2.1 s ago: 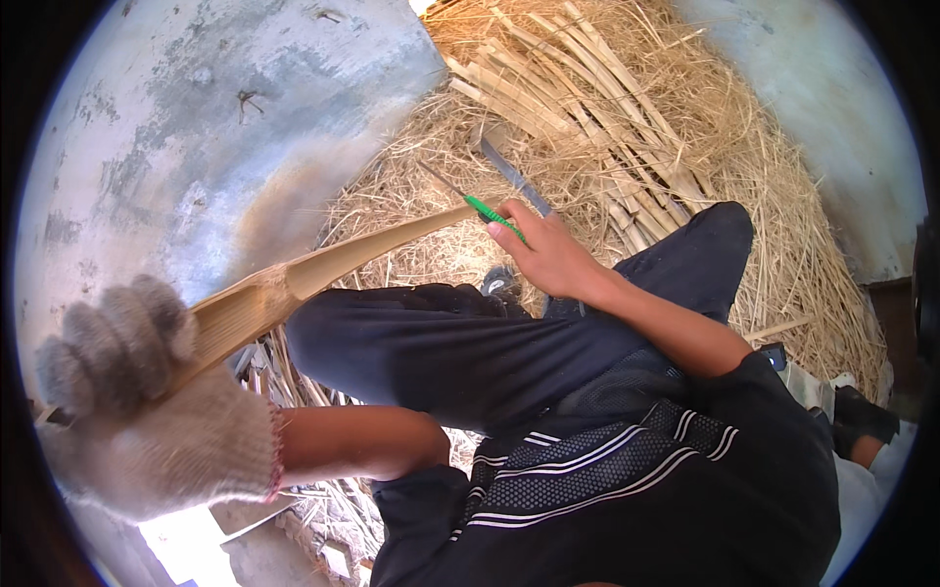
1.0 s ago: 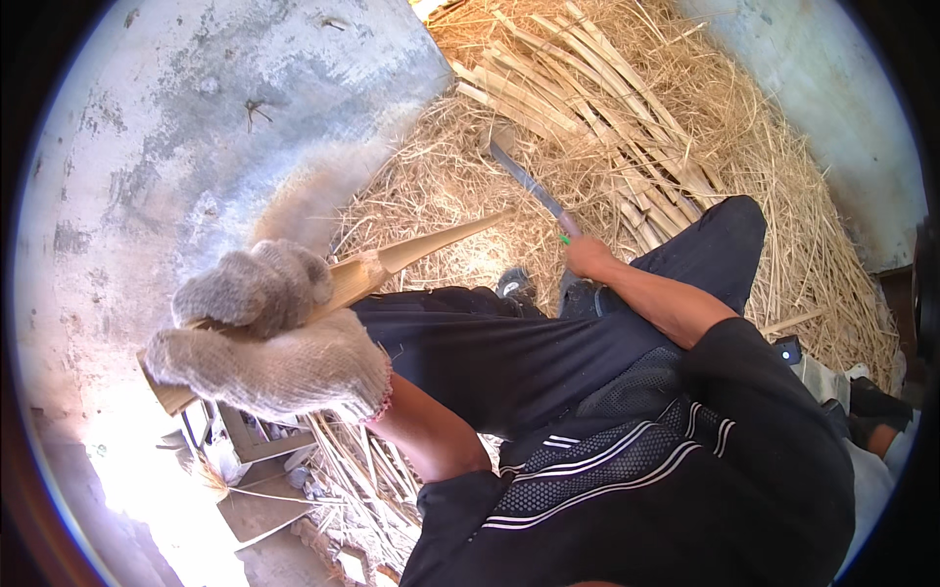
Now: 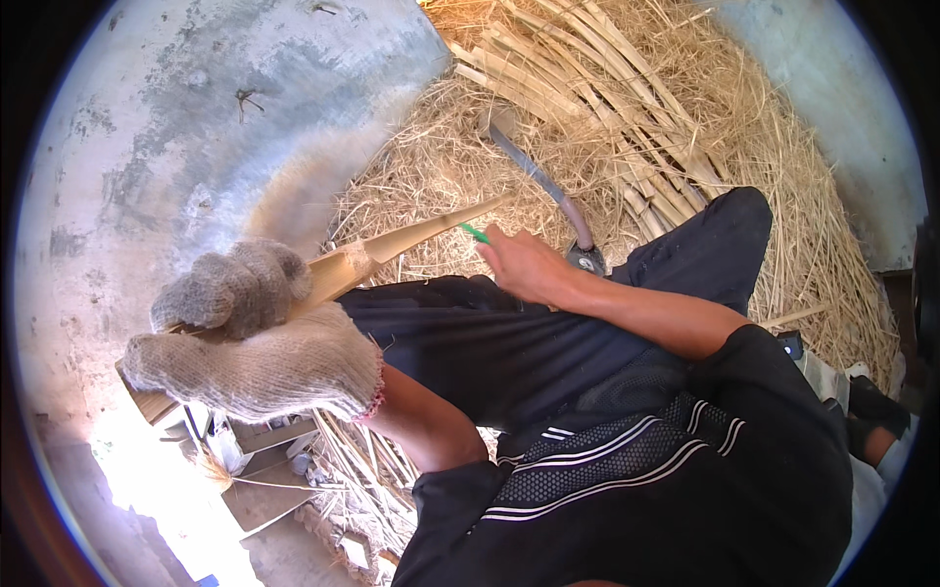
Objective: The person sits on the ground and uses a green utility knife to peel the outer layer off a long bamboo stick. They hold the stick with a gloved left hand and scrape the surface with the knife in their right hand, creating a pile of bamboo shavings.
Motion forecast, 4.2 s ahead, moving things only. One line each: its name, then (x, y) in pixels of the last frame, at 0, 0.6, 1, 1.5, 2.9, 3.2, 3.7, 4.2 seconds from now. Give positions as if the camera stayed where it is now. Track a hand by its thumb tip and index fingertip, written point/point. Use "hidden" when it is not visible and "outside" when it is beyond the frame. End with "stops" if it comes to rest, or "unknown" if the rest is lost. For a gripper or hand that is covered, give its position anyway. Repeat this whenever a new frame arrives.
long split bamboo stick: (367, 255) (376, 253) (371, 251) (379, 251) (378, 230) (360, 211) (330, 215) (336, 221)
green utility knife: (472, 230) (518, 218) (480, 212) (441, 249) (447, 230) (460, 218) (446, 210) (473, 218)
left hand: (132, 359)/(231, 314) (122, 341)/(230, 313) (128, 370)/(234, 349) (134, 382)/(247, 345) (108, 310)/(224, 288) (101, 250)/(199, 254) (102, 269)/(189, 267) (116, 281)/(196, 267)
right hand: (484, 251)/(498, 248) (531, 243)/(535, 240) (493, 228)/(496, 221) (465, 271)/(478, 266) (469, 250)/(482, 241) (468, 235)/(481, 230) (466, 229)/(478, 227) (477, 233)/(486, 229)

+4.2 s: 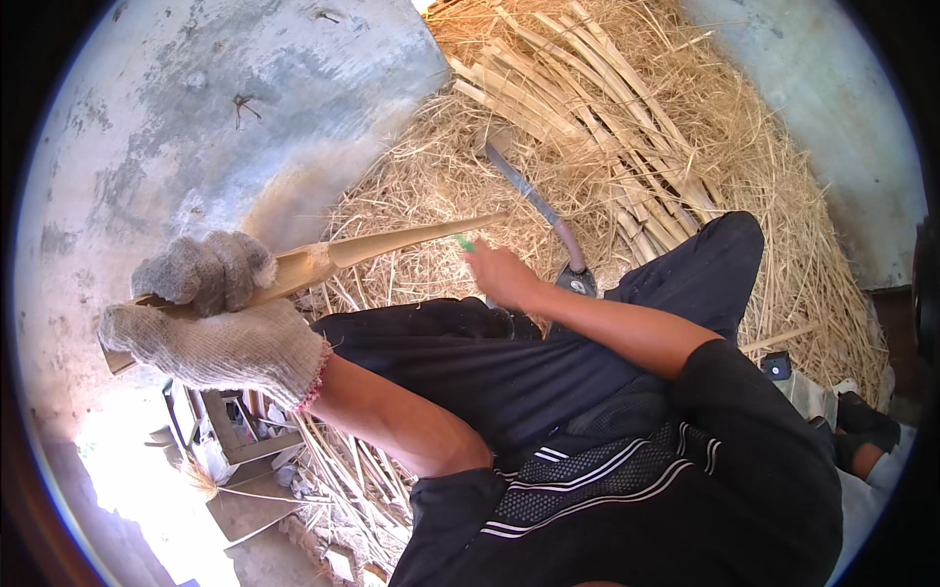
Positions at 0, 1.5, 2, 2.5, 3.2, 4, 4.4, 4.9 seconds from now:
long split bamboo stick: (332, 257) (343, 271) (343, 283) (354, 264) (338, 275) (329, 298) (361, 291) (356, 290)
green utility knife: (463, 242) (457, 240) (445, 239) (481, 218) (509, 226) (483, 238) (492, 226) (535, 211)
left hand: (107, 314)/(190, 301) (114, 337)/(204, 336) (105, 374)/(207, 347) (105, 357)/(208, 332) (111, 343)/(198, 327) (114, 378)/(202, 345) (114, 377)/(218, 353) (127, 412)/(221, 390)
right hand: (467, 258)/(475, 253) (464, 255)/(475, 249) (470, 254)/(478, 258) (485, 231)/(493, 236) (512, 251)/(515, 248) (487, 246)/(498, 247) (493, 236)/(505, 240) (533, 227)/(538, 223)

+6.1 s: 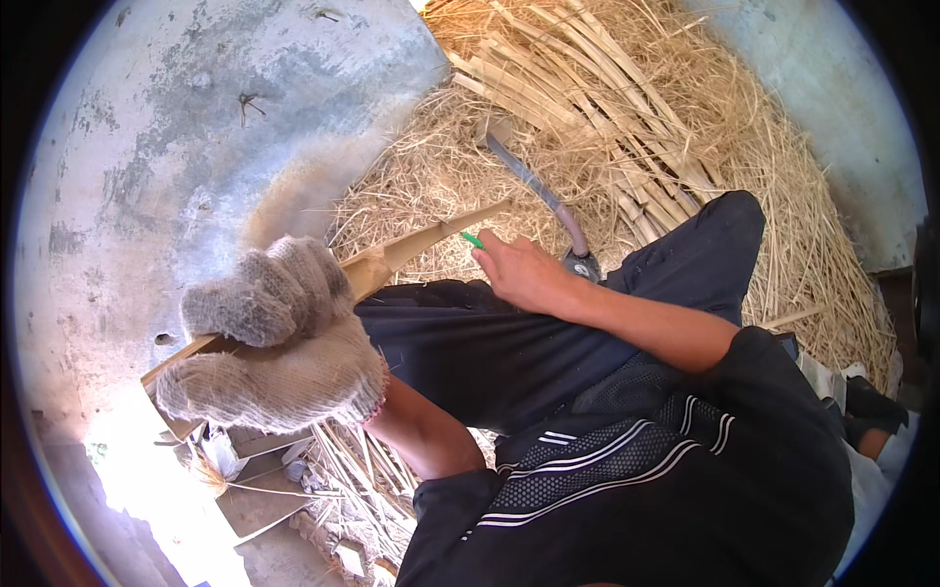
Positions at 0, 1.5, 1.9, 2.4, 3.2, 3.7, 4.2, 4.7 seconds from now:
long split bamboo stick: (385, 260) (365, 241) (374, 235) (388, 233) (369, 267) (372, 279) (347, 289) (356, 248)
green utility knife: (470, 238) (480, 230) (491, 223) (507, 212) (503, 174) (488, 201) (524, 134) (466, 187)
left hand: (164, 410)/(259, 332) (131, 341)/(234, 327) (130, 329)/(237, 322) (137, 383)/(243, 327) (160, 402)/(245, 370) (196, 434)/(263, 406) (174, 421)/(237, 393) (147, 337)/(227, 334)
right hand: (473, 260)/(478, 246) (484, 242)/(493, 239) (497, 234)/(505, 230) (511, 224)/(516, 218) (519, 187)/(516, 185) (501, 213)/(502, 211) (536, 144)/(538, 142) (466, 194)/(468, 183)

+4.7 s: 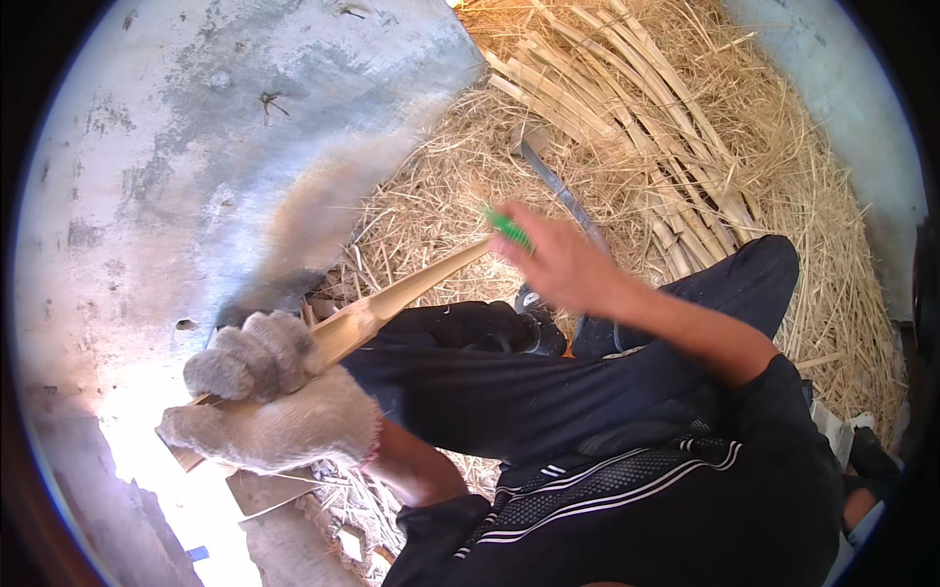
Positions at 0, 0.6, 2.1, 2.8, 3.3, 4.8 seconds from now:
long split bamboo stick: (373, 310) (460, 359) (455, 406) (502, 370) (504, 367) (492, 358)
green utility knife: (499, 222) (471, 316) (448, 313) (505, 289) (491, 296) (511, 291)
left hand: (166, 398)/(244, 398) (215, 486)/(326, 449) (240, 536)/(350, 467) (233, 496)/(357, 445) (238, 511)/(361, 450) (279, 574)/(371, 489)
right hand: (498, 233)/(502, 214) (478, 350)/(482, 320) (494, 330)/(502, 309) (510, 312)/(521, 293) (509, 319)/(517, 299) (503, 316)/(513, 297)

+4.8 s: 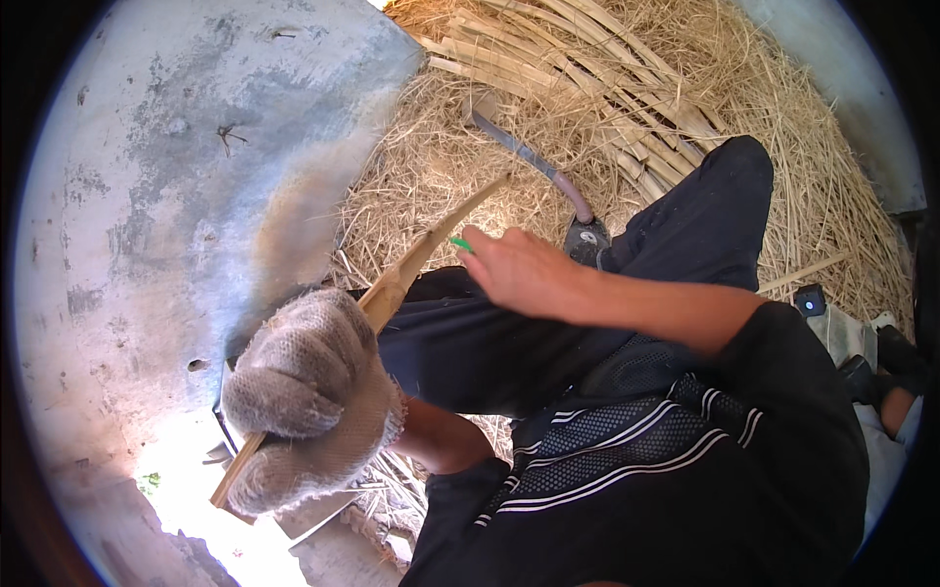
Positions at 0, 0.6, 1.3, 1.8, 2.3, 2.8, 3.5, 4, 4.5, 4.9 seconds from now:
long split bamboo stick: (398, 279) (373, 265) (347, 288) (353, 286) (345, 279) (353, 272) (337, 275) (342, 287) (359, 280) (334, 276)
green utility knife: (458, 244) (425, 249) (443, 240) (432, 247) (418, 253) (446, 229) (421, 239) (397, 239) (492, 208) (403, 251)
left hand: (229, 515)/(312, 428) (165, 450)/(267, 404) (164, 442)/(257, 397) (169, 446)/(261, 402) (158, 428)/(244, 392) (158, 423)/(248, 388) (141, 394)/(231, 372) (140, 391)/(235, 375) (134, 390)/(246, 372) (138, 411)/(229, 371)
right hand: (455, 269)/(464, 250) (442, 266)/(448, 246) (454, 249)/(462, 233) (451, 255)/(460, 243) (433, 268)/(435, 249) (455, 247)/(459, 238) (435, 252)/(444, 243) (425, 250)/(436, 240) (512, 235)/(516, 233) (427, 257)/(440, 252)

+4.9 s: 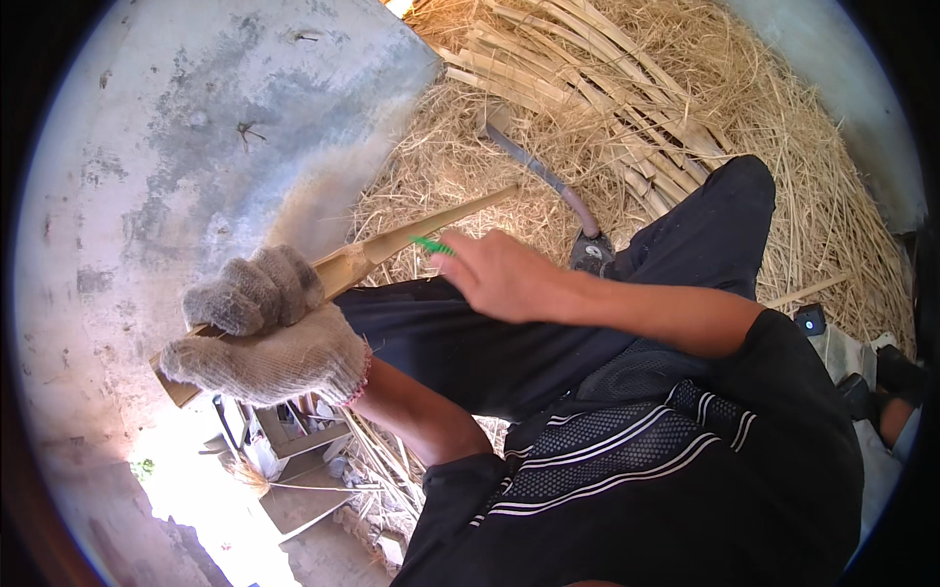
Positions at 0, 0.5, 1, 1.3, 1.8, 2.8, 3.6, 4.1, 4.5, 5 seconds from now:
long split bamboo stick: (364, 255) (370, 246) (351, 256) (373, 263) (366, 266) (383, 249) (410, 247) (391, 253) (364, 263) (399, 257)
green utility knife: (425, 244) (468, 219) (426, 231) (445, 227) (436, 229) (427, 256) (497, 228) (436, 257) (394, 274) (459, 252)
left hand: (157, 361)/(251, 335) (161, 370)/(257, 341) (159, 341)/(246, 340) (166, 362)/(262, 341) (160, 353)/(255, 331) (177, 391)/(281, 343) (197, 413)/(301, 346) (194, 426)/(280, 353) (171, 397)/(267, 347) (187, 407)/(293, 359)
right hand: (447, 252)/(460, 248) (465, 246)/(481, 246) (434, 252)/(451, 243) (450, 245)/(466, 237) (446, 244)/(467, 239) (447, 270)/(466, 263) (486, 251)/(502, 249) (446, 283)/(464, 271) (422, 297)/(441, 280) (460, 274)/(481, 270)

